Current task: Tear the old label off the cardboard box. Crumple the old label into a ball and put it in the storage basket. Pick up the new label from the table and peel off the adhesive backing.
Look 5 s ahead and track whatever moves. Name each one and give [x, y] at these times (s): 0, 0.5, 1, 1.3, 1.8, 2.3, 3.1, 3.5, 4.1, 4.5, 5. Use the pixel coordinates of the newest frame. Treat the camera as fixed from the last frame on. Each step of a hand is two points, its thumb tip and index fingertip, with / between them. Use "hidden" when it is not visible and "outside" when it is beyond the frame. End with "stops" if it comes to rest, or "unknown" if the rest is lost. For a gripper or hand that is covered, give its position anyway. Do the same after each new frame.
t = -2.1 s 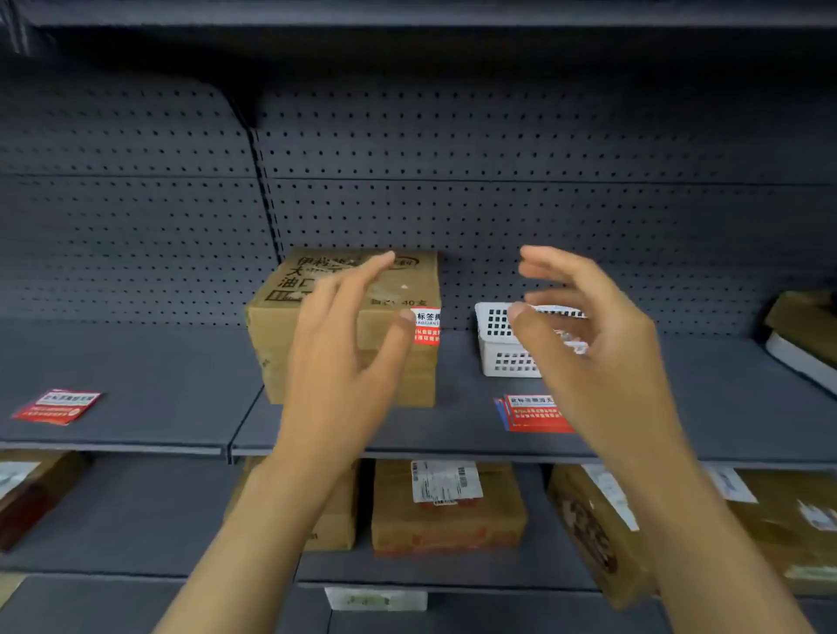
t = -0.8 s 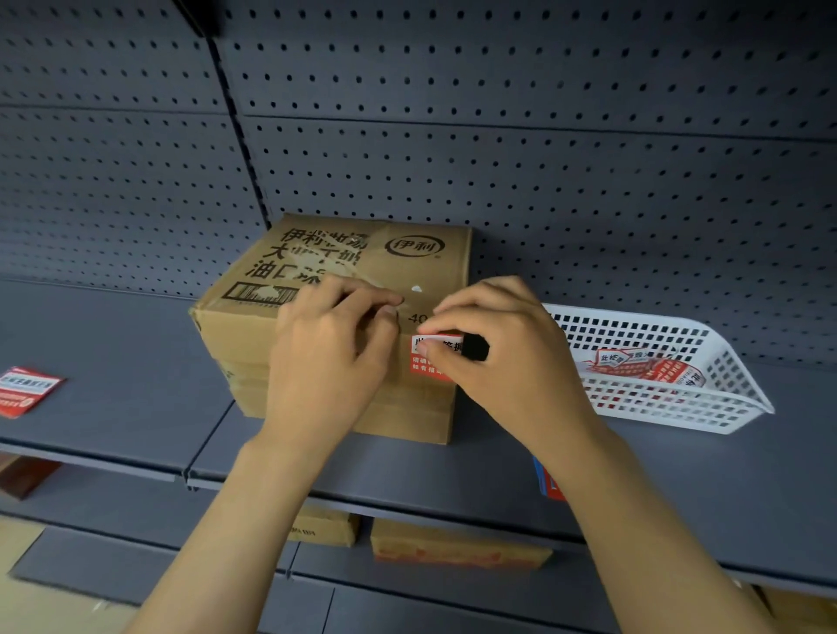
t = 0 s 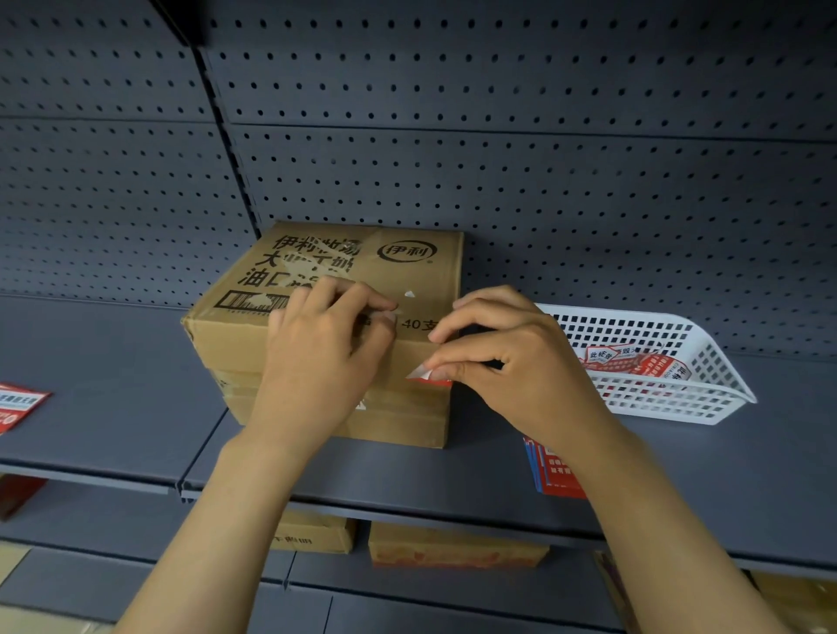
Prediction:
old red and white label: [430, 374] [482, 355] [485, 338] [503, 326] [598, 275] [690, 291] [719, 290] [658, 304] hidden hidden hidden
new red and white label: [560, 471] [560, 471] [560, 471] [560, 471] [560, 471] [560, 471] [560, 471] [560, 471] [560, 471] [560, 471] [580, 458]
left hand: [385, 312]/[391, 308] [389, 310]/[393, 307] [386, 309]/[389, 307] [384, 308]/[389, 307] [490, 282]/[474, 245] [672, 296]/[669, 282] [710, 290]/[728, 267] [613, 277]/[650, 244] [586, 307]/[613, 281] [588, 387]/[610, 379] [580, 466]/[556, 410]
right hand: [430, 361]/[425, 363] [512, 344]/[501, 325] [489, 346]/[499, 308] [519, 328]/[528, 295] [613, 273]/[645, 226] [722, 281]/outside [724, 298]/[731, 295] [689, 297]/[673, 285] [674, 315]/[654, 298] [631, 401]/[617, 401] [590, 453]/[589, 422]

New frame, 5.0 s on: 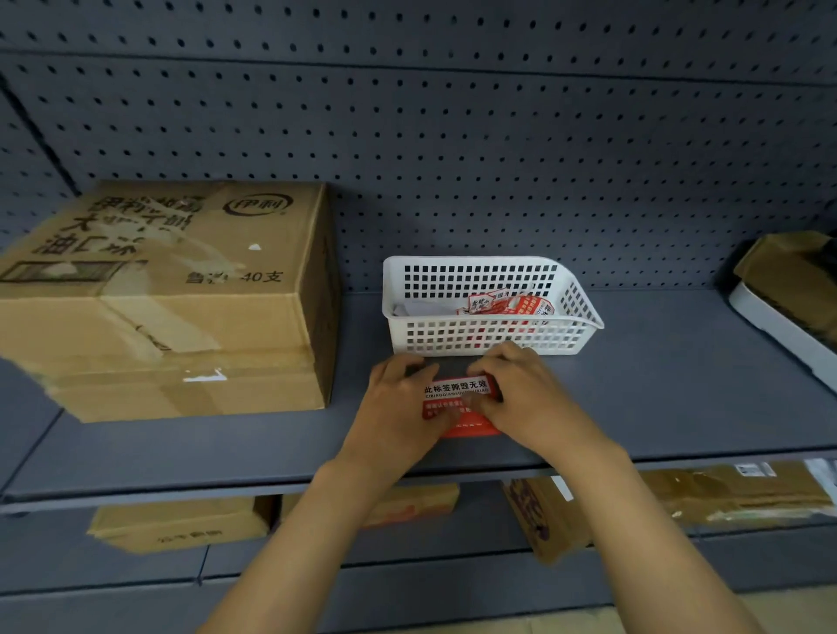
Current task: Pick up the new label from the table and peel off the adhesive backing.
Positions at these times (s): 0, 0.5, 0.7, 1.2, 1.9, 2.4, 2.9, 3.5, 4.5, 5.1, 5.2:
new red and white label: [459, 401] [469, 350] [467, 311] [382, 280] [345, 255] [349, 265] [354, 268] [355, 228] [394, 209] [564, 225] [571, 232]
label backing paper: hidden hidden hidden hidden hidden hidden hidden [306, 236] [70, 256] [460, 254] [466, 296]
left hand: [454, 408]/[434, 359] [440, 351]/[438, 336] [411, 304]/[428, 297] [351, 277]/[366, 270] [343, 243]/[346, 243] [342, 250]/[341, 248] [347, 252]/[349, 258] [293, 234]/[296, 250] [19, 254]/[12, 254] [445, 248]/[457, 254] [450, 270]/[468, 275]
right hand: [465, 395]/[467, 366] [487, 329]/[486, 326] [486, 284]/[484, 280] [379, 247]/[375, 249] [361, 246]/[338, 232] [357, 244]/[324, 223] [357, 236]/[320, 224] [384, 224]/[353, 233] [427, 190]/[389, 196] [614, 212]/[584, 221] [621, 221]/[592, 227]

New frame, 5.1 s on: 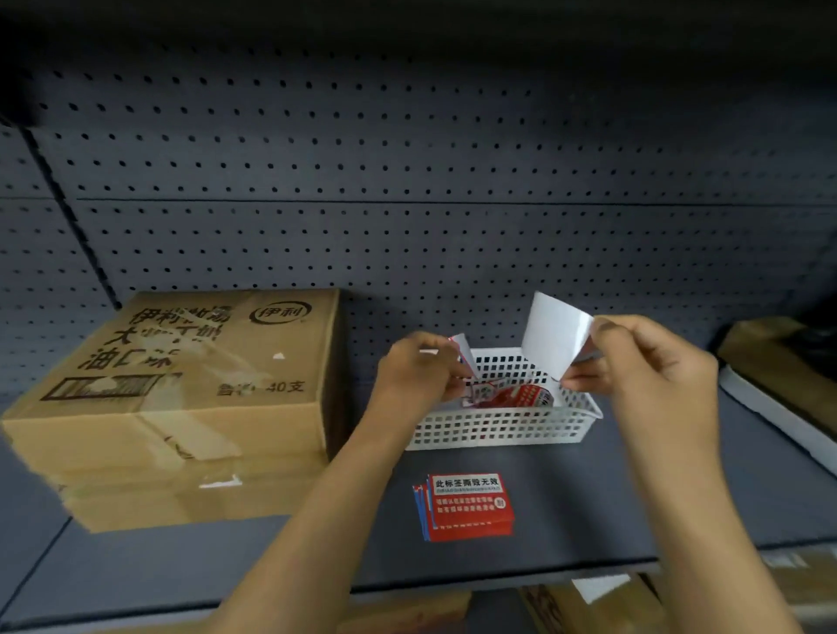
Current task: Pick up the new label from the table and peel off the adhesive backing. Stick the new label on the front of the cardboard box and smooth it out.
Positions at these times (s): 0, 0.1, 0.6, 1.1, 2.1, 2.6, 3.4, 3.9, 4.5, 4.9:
new red and white label: [556, 335] [564, 339] [522, 334] [467, 322] [113, 467] [141, 525] [178, 482] [180, 478] [169, 479] [167, 480]
label backing paper: [464, 356] [471, 392] [457, 399] [443, 406] stops
left hand: [450, 349]/[462, 356] [455, 367]/[472, 372] [539, 354]/[538, 300] [423, 319]/[426, 277] [55, 494]/[101, 419] [97, 503]/[110, 496] [128, 463]/[126, 471] [131, 455]/[119, 469] [124, 460]/[64, 461] [148, 464]/[101, 392]
right hand: [598, 329]/[573, 339] [605, 335]/[580, 343] [548, 329]/[525, 345] [509, 304]/[525, 293] [180, 438]/[175, 463] [185, 509]/[179, 525] [214, 467]/[218, 471] [215, 462]/[229, 461] [207, 461]/[243, 477] [156, 469]/[205, 511]

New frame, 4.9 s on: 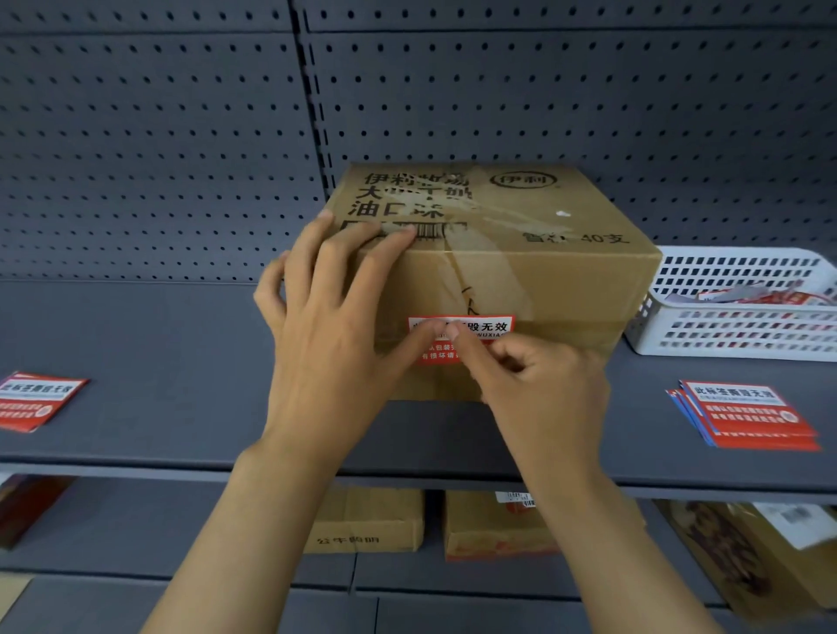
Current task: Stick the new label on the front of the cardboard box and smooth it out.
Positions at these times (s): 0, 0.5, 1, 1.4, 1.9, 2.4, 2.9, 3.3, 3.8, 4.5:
new red and white label: [460, 339] [460, 340] [458, 338] [458, 339] [459, 338] [459, 340] [459, 339] [458, 340] [459, 340] [489, 365]
left hand: [442, 319]/[396, 233] [410, 326]/[401, 237] [457, 338]/[404, 238] [422, 324]/[404, 238] [443, 348]/[399, 238] [442, 366]/[400, 239] [427, 364]/[397, 239] [444, 370]/[398, 240] [419, 372]/[395, 237] [394, 342]/[400, 331]
right hand: [454, 324]/[482, 382] [497, 317]/[511, 377] [465, 325]/[483, 385] [489, 311]/[506, 370] [455, 327]/[487, 381] [487, 332]/[511, 388] [489, 342]/[520, 396] [453, 358]/[499, 399] [509, 353]/[545, 399] [655, 339]/[663, 419]

